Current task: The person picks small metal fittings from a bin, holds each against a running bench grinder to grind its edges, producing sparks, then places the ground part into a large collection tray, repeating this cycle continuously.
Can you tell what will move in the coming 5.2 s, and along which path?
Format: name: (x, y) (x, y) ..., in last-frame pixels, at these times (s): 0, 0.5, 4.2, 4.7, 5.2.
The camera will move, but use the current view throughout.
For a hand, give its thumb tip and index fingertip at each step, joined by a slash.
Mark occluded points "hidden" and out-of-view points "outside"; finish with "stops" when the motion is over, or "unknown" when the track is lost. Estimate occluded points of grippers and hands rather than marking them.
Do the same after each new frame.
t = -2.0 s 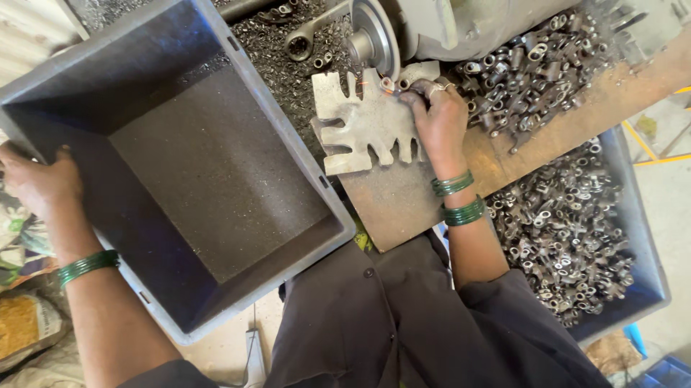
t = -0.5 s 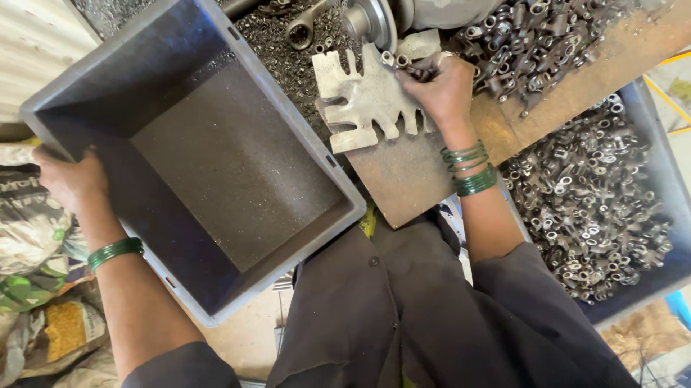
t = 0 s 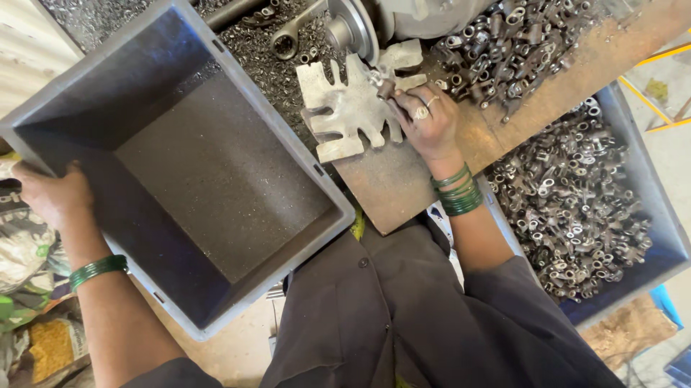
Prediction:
small metal fitting: hidden hidden hidden (592, 94) (398, 100)
right hand: (389, 101)/(401, 97) (395, 87)/(410, 89) (578, 111)/(601, 87) (613, 96)/(614, 89) (412, 111)/(419, 95)

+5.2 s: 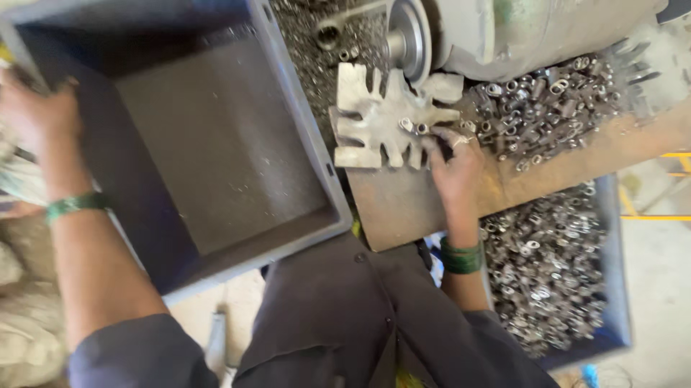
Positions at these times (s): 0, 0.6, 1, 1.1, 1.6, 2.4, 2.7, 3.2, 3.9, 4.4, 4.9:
small metal fitting: (416, 128) (432, 152) (429, 150) (430, 149) (429, 148) (444, 142) (460, 140) (473, 145) (472, 146) (461, 140) (423, 130)
left hand: (68, 80)/outside (351, 184)/(350, 112) (348, 175)/(345, 116) (350, 174)/(345, 112) (346, 171)/(345, 110) (360, 165)/(355, 104) (368, 161)/(358, 102) (378, 170)/(388, 137) (376, 172)/(375, 149) (374, 166)/(369, 157) (386, 104)/(376, 100)
right hand: (425, 143)/(436, 129) (435, 164)/(438, 154) (431, 162)/(435, 151) (431, 161)/(436, 151) (433, 161)/(442, 150) (442, 155)/(454, 149) (454, 154)/(467, 150) (466, 160)/(477, 157) (462, 160)/(475, 157) (453, 154)/(466, 149) (424, 143)/(438, 137)

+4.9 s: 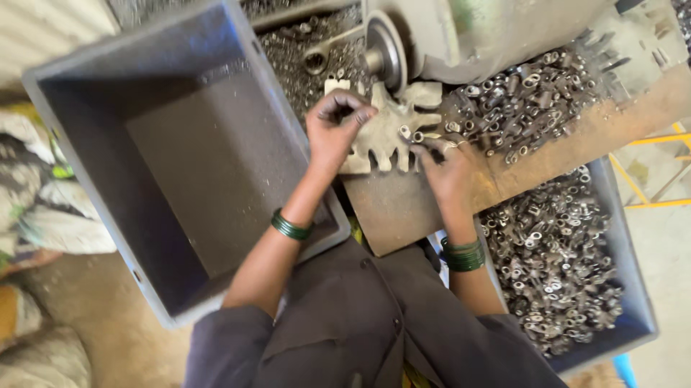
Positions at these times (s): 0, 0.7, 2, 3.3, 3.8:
small metal fitting: (413, 136) (403, 107) (396, 107) stops
left hand: (374, 114)/(364, 112) (337, 96)/(335, 97) (336, 100)/(333, 102) (348, 95)/(343, 98) (342, 94)/(339, 95)
right hand: (416, 148)/(428, 141) (405, 117)/(418, 113) (399, 117)/(414, 113) (407, 114)/(415, 108) (398, 119)/(413, 117)

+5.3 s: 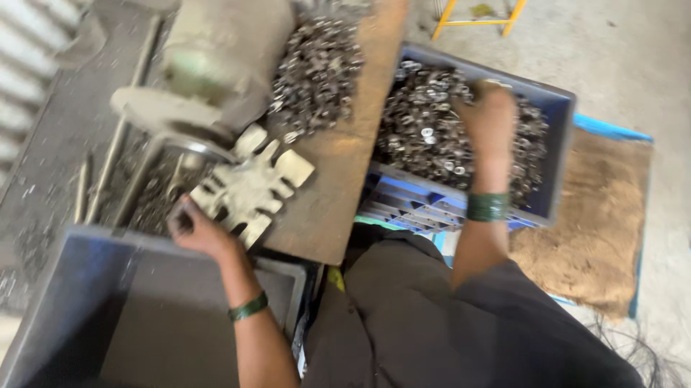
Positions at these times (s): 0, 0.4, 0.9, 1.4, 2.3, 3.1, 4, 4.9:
small metal fitting: hidden hidden hidden (311, 124) (272, 136) (280, 139) (279, 136) (272, 130)
left hand: (186, 198)/(189, 201) (200, 204)/(184, 203) (205, 197)/(195, 197) (212, 184)/(205, 184) (216, 183)/(214, 180) (207, 190)/(208, 185) (207, 190)/(208, 184) (210, 184)/(211, 179)
right hand: (454, 102)/(465, 89) (379, 128)/(386, 114) (320, 131)/(309, 121) (308, 135)/(307, 121) (281, 140)/(283, 129) (287, 145)/(296, 137) (288, 143)/(296, 134) (281, 133)/(283, 124)

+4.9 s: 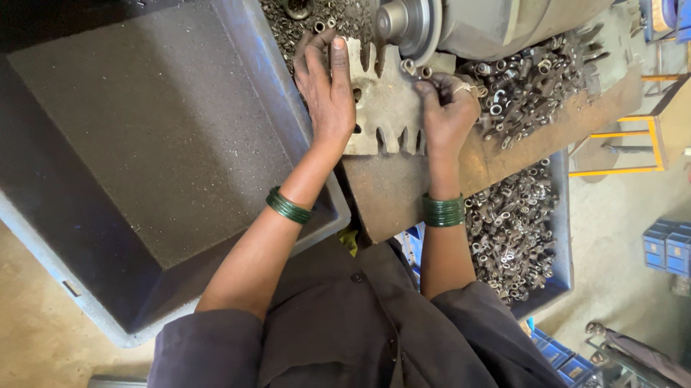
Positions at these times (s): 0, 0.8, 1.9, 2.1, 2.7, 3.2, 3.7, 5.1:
small metal fitting: hidden hidden (438, 100) (424, 94) (408, 73) (404, 70) (401, 90) (538, 194)
left hand: (339, 48)/(331, 36) (331, 48)/(324, 28) (340, 43)/(333, 28) (337, 43)/(332, 30) (316, 43)/(311, 32) (317, 45)/(315, 35) (308, 44)/(304, 33) (279, 34)/(273, 22)
right hand: (421, 83)/(432, 79) (547, 174)/(564, 175) (429, 110)/(440, 113) (420, 109)/(432, 110) (408, 86)/(422, 81) (405, 84)/(419, 80) (398, 105)/(409, 108) (526, 187)/(532, 192)

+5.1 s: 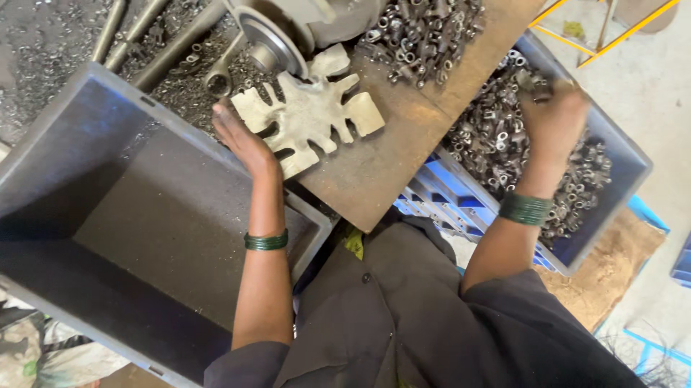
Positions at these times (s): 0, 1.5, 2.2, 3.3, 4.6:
small metal fitting: hidden (337, 81) (334, 69) (346, 74) (304, 86)
left hand: (220, 110)/(221, 102) (242, 103)/(244, 94) (251, 100)/(254, 91) (245, 104)/(246, 94) (213, 116)/(222, 105)
right hand: (520, 90)/(530, 91) (343, 95)/(350, 83) (344, 81)/(351, 71) (350, 88)/(363, 85) (313, 96)/(327, 86)

